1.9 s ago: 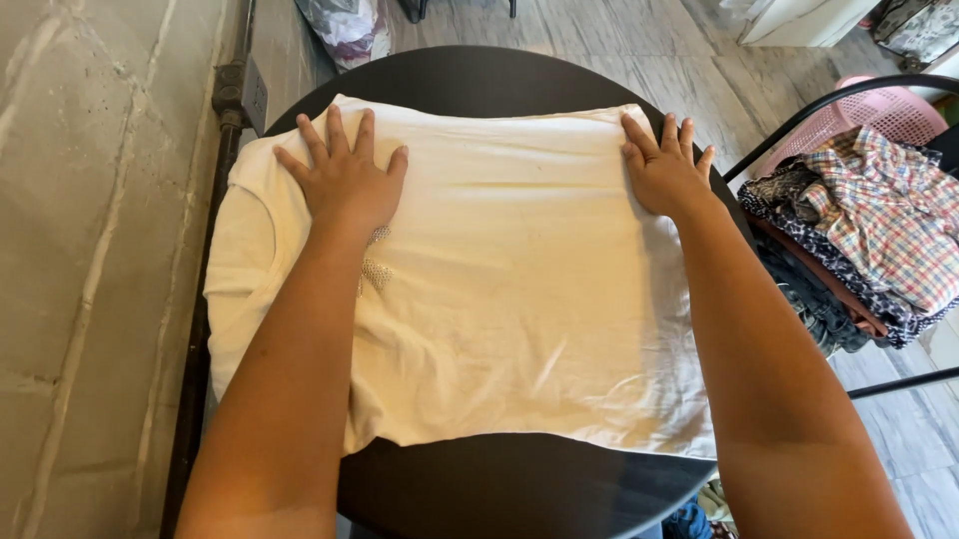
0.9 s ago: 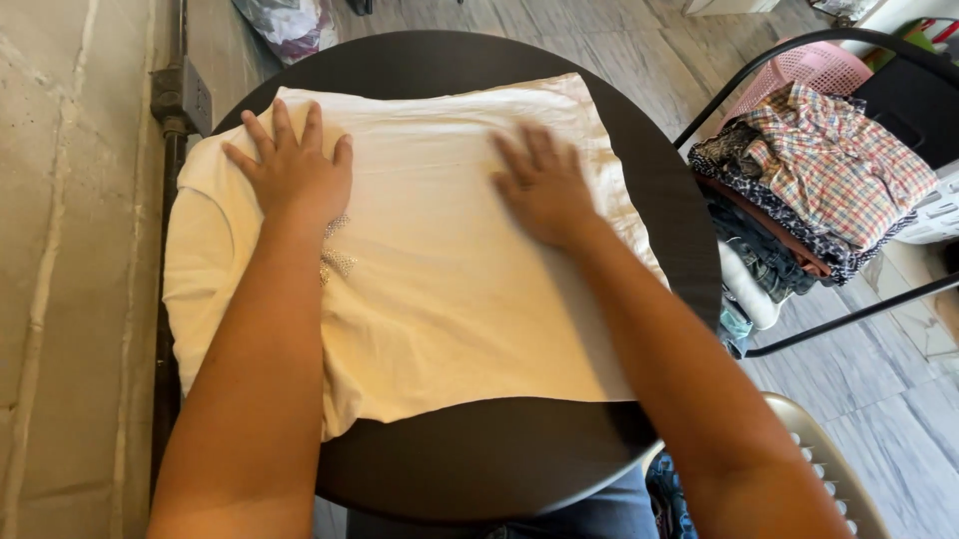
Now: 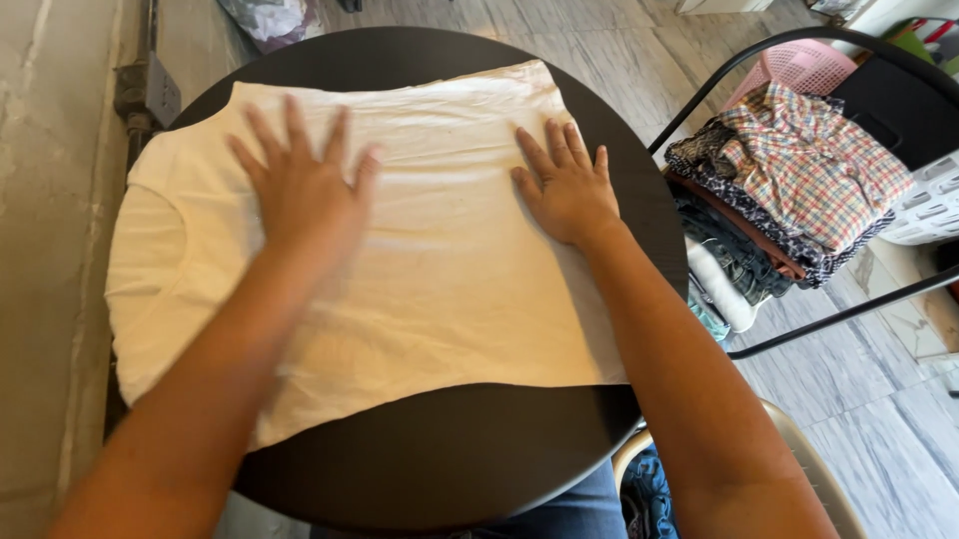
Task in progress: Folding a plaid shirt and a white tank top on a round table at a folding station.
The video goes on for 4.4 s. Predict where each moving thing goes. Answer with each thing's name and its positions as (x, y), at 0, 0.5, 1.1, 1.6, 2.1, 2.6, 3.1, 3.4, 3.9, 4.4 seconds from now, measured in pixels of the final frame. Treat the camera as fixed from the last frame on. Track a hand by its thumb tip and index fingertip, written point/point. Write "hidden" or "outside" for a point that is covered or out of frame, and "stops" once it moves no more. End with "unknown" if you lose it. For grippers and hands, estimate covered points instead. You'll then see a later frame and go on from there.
white tank top with rhinestone bow: (375, 243) (377, 241) (382, 239) (378, 239) (379, 248) (373, 255) (376, 296) (380, 299) (382, 290) (371, 265)
left hand: (374, 148)/(339, 107) (393, 240)/(364, 189) (338, 212)/(309, 177) (335, 213)/(309, 179) (415, 311)/(386, 247) (417, 346)/(392, 283) (405, 372)/(379, 315) (379, 338)/(344, 279) (428, 463)/(425, 430) (203, 371)/(185, 364)
right hand: (516, 167)/(522, 128) (509, 175)/(531, 120) (371, 243)/(372, 191) (547, 218)/(540, 182) (437, 324)/(433, 258) (567, 351)/(586, 285) (524, 368)/(567, 313) (408, 384)/(400, 314) (517, 431)/(491, 397) (611, 310)/(579, 306)

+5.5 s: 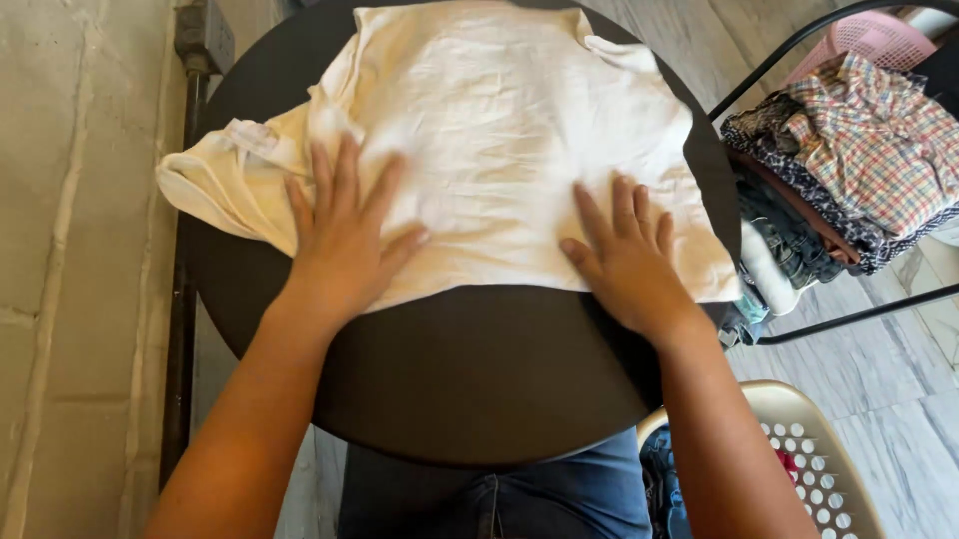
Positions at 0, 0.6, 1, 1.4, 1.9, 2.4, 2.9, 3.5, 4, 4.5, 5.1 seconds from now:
white tank top with rhinestone bow: (472, 168) (461, 226) (424, 229) (430, 225) (430, 219) (425, 224) (427, 225) (437, 219) (436, 227) (438, 229) (424, 232)
left hand: (419, 219)/(390, 148) (364, 275)/(331, 214) (166, 77)/outside (425, 124)/(383, 82) (399, 67)/(375, 59) (342, 51)/(336, 19) (340, 52)/(334, 37) (321, 42)/(341, 41) (326, 58)/(349, 80) (347, 76)/(348, 109) (374, 93)/(355, 102)
right hand: (570, 231)/(585, 174) (575, 346)/(581, 272) (547, 236)/(552, 180) (532, 159)/(535, 120) (632, 73)/(624, 50) (625, 54)/(629, 30) (634, 58)/(635, 49) (653, 66)/(642, 63) (626, 69)/(625, 99) (616, 74)/(632, 110) (616, 83)/(618, 112)

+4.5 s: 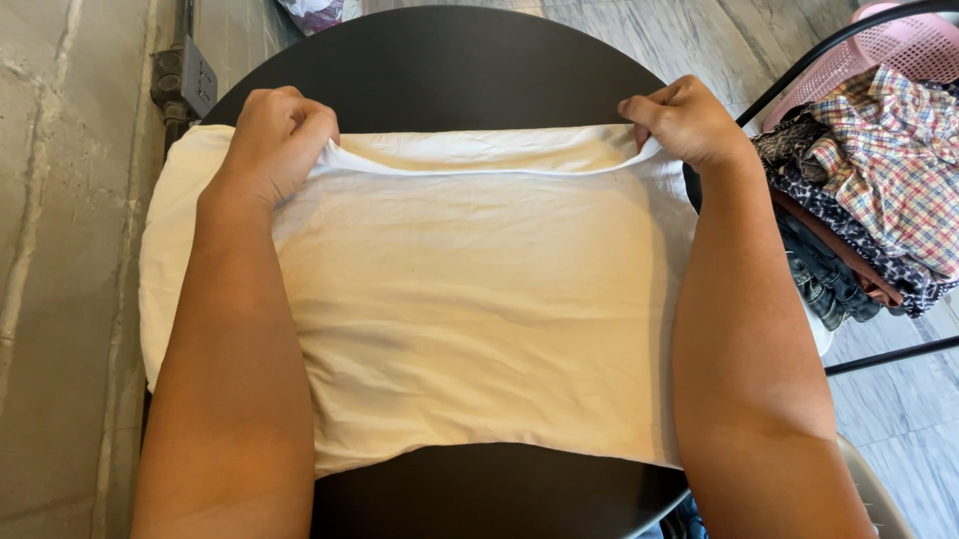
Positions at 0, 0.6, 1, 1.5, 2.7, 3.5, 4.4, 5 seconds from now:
white tank top with rhinestone bow: (427, 289) (417, 283) (412, 289) (419, 287) (423, 289) (433, 303) (427, 286) (423, 245)
left hand: (320, 132)/(323, 167) (357, 140)/(338, 148) (310, 150)/(319, 154) (311, 169)/(321, 164) (439, 193)/(427, 138) (425, 206)/(418, 167) (300, 398)/(315, 381) (301, 240)/(305, 236)
right hand: (620, 111)/(639, 150) (621, 118)/(625, 145) (633, 170)/(611, 152) (683, 146)/(658, 144) (580, 173)/(603, 126) (552, 362)/(556, 286) (641, 422)/(623, 390) (702, 254)/(675, 236)

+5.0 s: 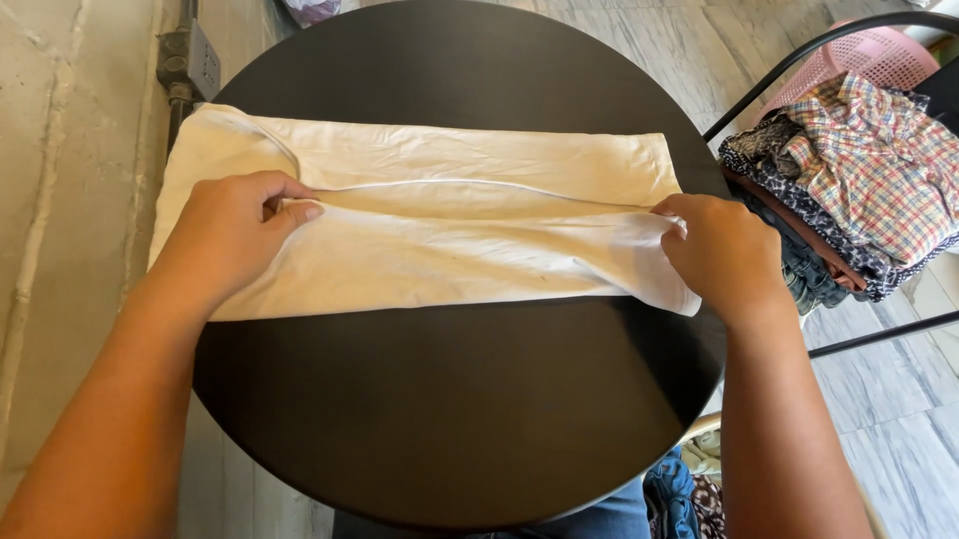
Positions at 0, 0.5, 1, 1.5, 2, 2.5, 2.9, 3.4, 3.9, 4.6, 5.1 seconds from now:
left hand: (311, 208)/(313, 206) (329, 184)/(323, 186) (324, 183)/(322, 182) (302, 164)/(314, 174) (305, 190)/(307, 199) (344, 181)/(356, 159) (398, 226)/(399, 177) (467, 219)/(473, 185) (565, 203)/(562, 200) (564, 198)/(562, 198) (572, 211)/(566, 197)
right hand: (683, 231)/(658, 217) (668, 211)/(652, 195) (555, 205)/(553, 189) (589, 195)/(578, 183) (600, 199)/(574, 196) (548, 189)/(534, 162) (520, 213)/(519, 165) (649, 178)/(639, 170) (656, 199)/(660, 180) (674, 213)/(662, 209) (664, 199)/(679, 153)

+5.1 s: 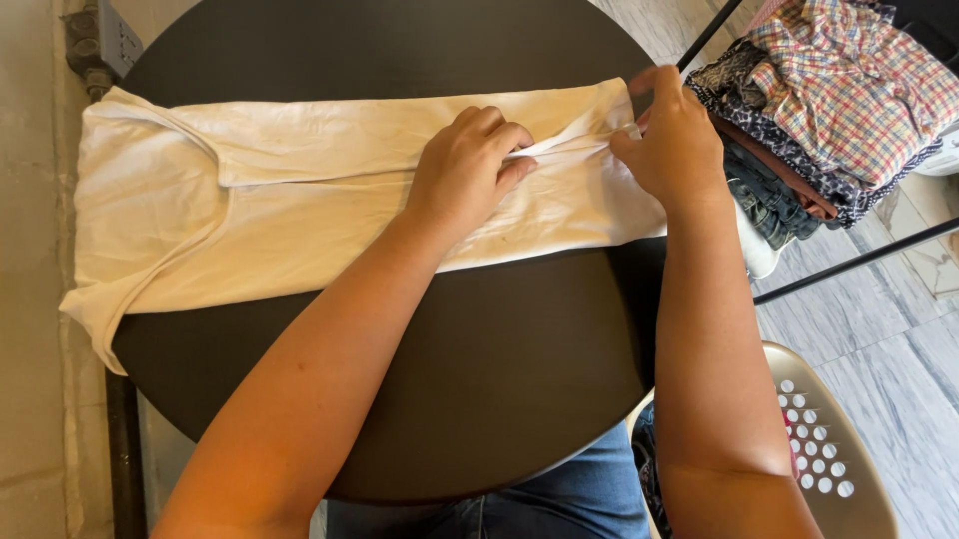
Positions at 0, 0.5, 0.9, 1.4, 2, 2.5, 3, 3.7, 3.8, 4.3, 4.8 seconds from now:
white tank top with rhinestone bow: (367, 190) (372, 188) (370, 191) (367, 191) (419, 200) (439, 186) (350, 192) (336, 187) stops
left hand: (528, 162)/(519, 148) (515, 157)/(527, 151) (541, 150)/(528, 104) (353, 129)/(340, 90) (421, 168)/(374, 112) (375, 68)/(412, 62) (260, 104)/(293, 115) (206, 144)/(225, 113) (194, 154)/(204, 124) (360, 144)/(346, 94) (357, 145)/(331, 99)
right hand: (624, 140)/(635, 87) (645, 137)/(635, 128) (582, 95)/(593, 40) (591, 122)/(642, 93) (722, 137)/(715, 153) (592, 75)/outside (395, 127)/(386, 51) (413, 174)/(403, 125) (399, 175)/(400, 127) (370, 189)/(367, 128) (477, 169)/(475, 124)

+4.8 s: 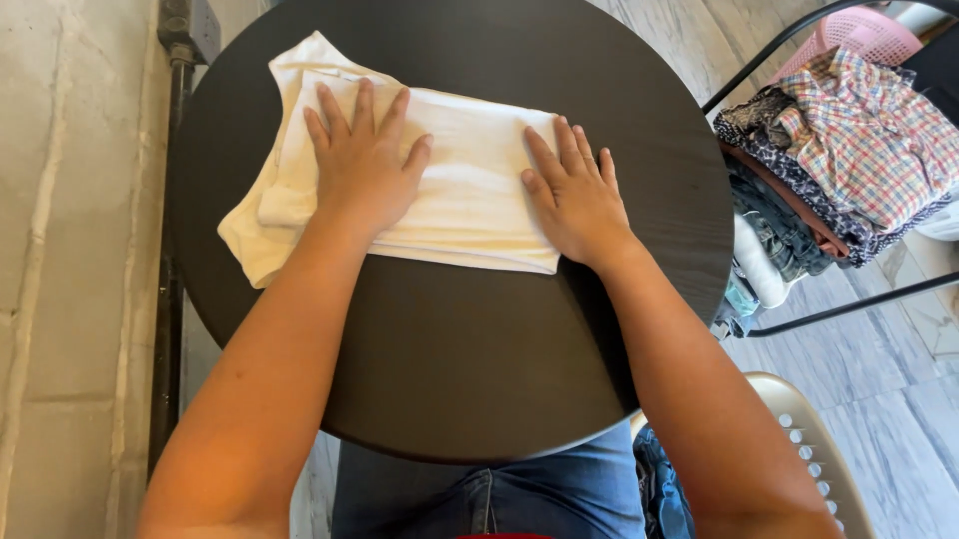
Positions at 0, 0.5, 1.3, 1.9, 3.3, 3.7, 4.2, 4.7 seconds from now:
white tank top with rhinestone bow: (396, 172) (394, 171) (520, 222) (518, 263) (642, 278) (892, 152) (902, 125) hidden
left hand: (423, 137)/(403, 96) (475, 233)/(487, 220) (367, 203)/(391, 177) (441, 107)/(442, 78) (587, 252)/(575, 246) (802, 102)/(797, 91) (873, 130)/(911, 98) (701, 474)/(701, 462)
right hand: (526, 172)/(526, 133) (579, 204)/(549, 150) (621, 207)/(592, 165) (695, 169)/(690, 202) (743, 278)/(721, 237) outside (941, 192)/outside (861, 409)/(893, 401)

